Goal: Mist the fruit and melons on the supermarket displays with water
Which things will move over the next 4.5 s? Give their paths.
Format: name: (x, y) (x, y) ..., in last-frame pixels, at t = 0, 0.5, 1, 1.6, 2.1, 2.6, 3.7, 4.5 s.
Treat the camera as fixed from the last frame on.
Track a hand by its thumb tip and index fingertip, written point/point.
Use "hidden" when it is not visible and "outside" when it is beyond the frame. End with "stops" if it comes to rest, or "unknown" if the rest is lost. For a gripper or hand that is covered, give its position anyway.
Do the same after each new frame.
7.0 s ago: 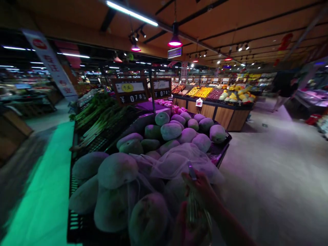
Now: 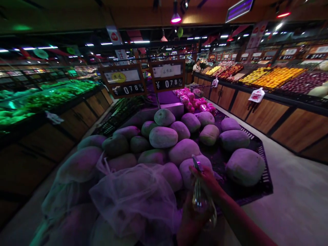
clear spray bottle: (201, 193) (179, 188) (198, 185) (258, 191) (308, 157) outside (294, 139) (295, 119)
left hand: (212, 208)/(203, 195) (189, 199)/(178, 178) (207, 199)/(200, 189) (274, 214)/(256, 196) (319, 167)/(299, 149) unknown
right hand: (189, 167)/(194, 175) (166, 164)/(173, 171) (189, 161)/(194, 169) (249, 165)/(248, 171) (302, 131)/(296, 139) (314, 150)/(311, 157) (282, 126)/(282, 130) (288, 106)/(275, 113)

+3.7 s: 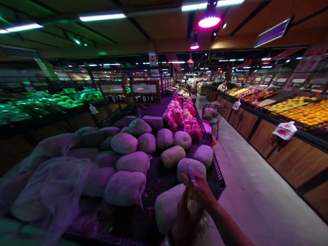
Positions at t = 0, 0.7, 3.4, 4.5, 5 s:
clear spray bottle: (194, 199) (200, 172) (236, 150) (224, 129) (236, 123)
left hand: (200, 205)/(195, 188) (211, 172)/(198, 158) (242, 152)/(232, 148) (225, 129)/(218, 127) (238, 121)/(232, 120)
right hand: (182, 175)/(188, 181) (186, 152)/(185, 156) (225, 138)/(225, 142) (217, 123)/(216, 127) (228, 117)/(228, 121)

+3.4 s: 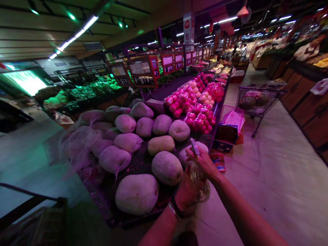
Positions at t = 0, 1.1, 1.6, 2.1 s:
clear spray bottle: (198, 172) (203, 134) (238, 127) (247, 115)
left hand: (206, 179)/(200, 166) (207, 134)/(198, 129) (244, 124)/(234, 121) (263, 120)/(245, 117)
right hand: (186, 149)/(189, 155) (187, 124)/(191, 129) (223, 115)/(224, 122) (239, 103)/(233, 108)

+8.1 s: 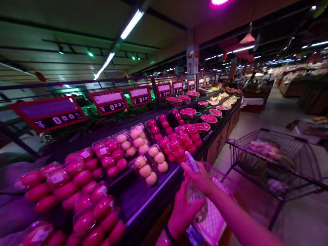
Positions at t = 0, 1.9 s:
clear spray bottle: (195, 189) (212, 144)
right hand: (182, 161)/(185, 170) (199, 125)/(200, 131)

